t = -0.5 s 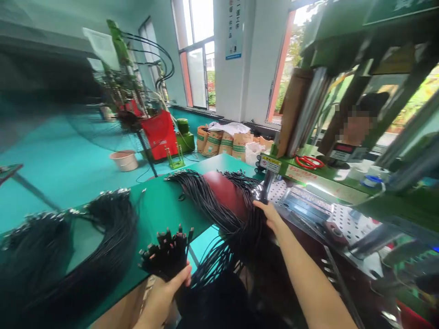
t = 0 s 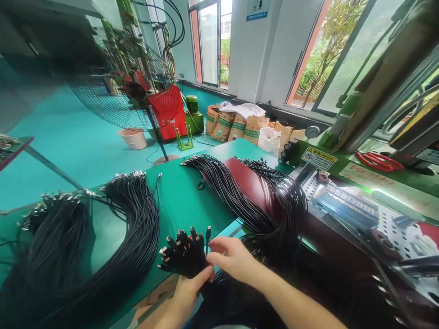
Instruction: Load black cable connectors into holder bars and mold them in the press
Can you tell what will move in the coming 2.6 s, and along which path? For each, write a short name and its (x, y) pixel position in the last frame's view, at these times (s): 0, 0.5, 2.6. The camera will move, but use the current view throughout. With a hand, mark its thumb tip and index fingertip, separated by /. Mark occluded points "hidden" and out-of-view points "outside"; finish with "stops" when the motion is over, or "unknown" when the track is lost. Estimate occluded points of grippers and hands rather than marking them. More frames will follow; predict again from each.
bundle of black cables: (230, 279) (215, 284) (226, 283)
left hand: (214, 265)/(211, 277) (210, 252)/(209, 252) (208, 272)/(208, 261)
right hand: (210, 254)/(209, 257) (216, 259)/(207, 262) (204, 269)/(206, 265)

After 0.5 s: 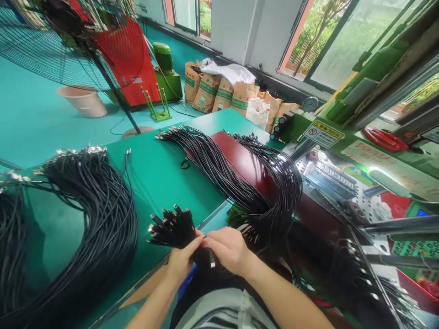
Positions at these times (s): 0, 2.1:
bundle of black cables: (209, 270) (221, 264)
left hand: (201, 237)/(200, 236) (200, 254)/(199, 241)
right hand: (210, 247)/(200, 249) (196, 257)/(198, 253)

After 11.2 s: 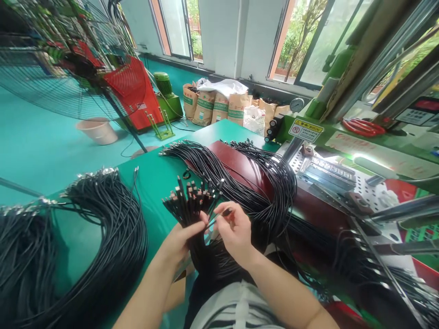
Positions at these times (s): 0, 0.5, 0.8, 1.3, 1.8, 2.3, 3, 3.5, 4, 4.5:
bundle of black cables: (216, 263) (217, 242) (219, 224) (225, 227) (230, 228) (228, 228) (233, 227) stops
single black cable: (214, 222) (195, 186) (193, 170) (192, 176) (189, 180) (179, 176) (196, 174) (207, 172) (213, 163) (198, 176)
left hand: (206, 224)/(207, 222) (170, 201)/(177, 180) (180, 177)/(178, 173) (169, 191)/(163, 192) (196, 201)/(189, 201) (195, 197)/(189, 189) (193, 198)/(194, 197) (185, 197)/(177, 200) (205, 206)/(206, 202) (202, 198)/(197, 191)
right hand: (218, 216)/(218, 215) (201, 160)/(210, 166) (194, 152)/(199, 151) (195, 157)/(198, 155) (185, 161)/(191, 152) (175, 163)/(172, 162) (191, 160)/(190, 156) (214, 147)/(219, 141) (218, 123)/(226, 114) (205, 155)/(211, 154)

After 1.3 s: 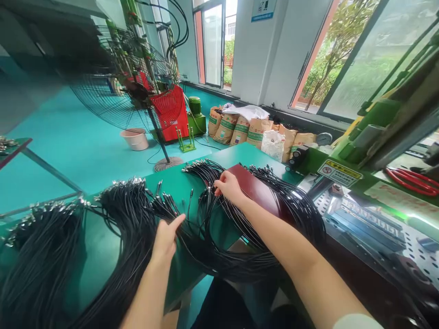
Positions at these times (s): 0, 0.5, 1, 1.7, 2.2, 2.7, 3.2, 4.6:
single black cable: (211, 203) (208, 208) (199, 201) (215, 200) (230, 206) (241, 205) (218, 207) (310, 224)
left hand: (187, 215)/(181, 214) (210, 230)/(204, 229) (210, 224)/(205, 215) (209, 226)/(209, 225) (200, 224)/(192, 225) (220, 241)/(221, 235) (219, 231)/(214, 220) (271, 251)/(264, 229)
right hand: (217, 184)/(220, 182) (208, 188)/(214, 180) (197, 187)/(195, 185) (212, 185)/(212, 180) (240, 182)/(246, 175) (252, 166)/(260, 158) (228, 186)/(234, 186) (308, 205)/(301, 205)

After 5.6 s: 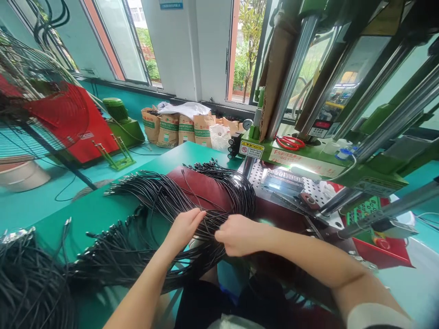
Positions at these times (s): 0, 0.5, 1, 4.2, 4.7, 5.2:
single black cable: (208, 228) (227, 180) (318, 160) hidden hidden hidden
left hand: (206, 213)/(197, 225) (204, 210)/(202, 220) (205, 195)/(207, 197) unknown
right hand: (229, 240)/(230, 241) (250, 138)/(257, 134) (306, 69)/(287, 90) unknown

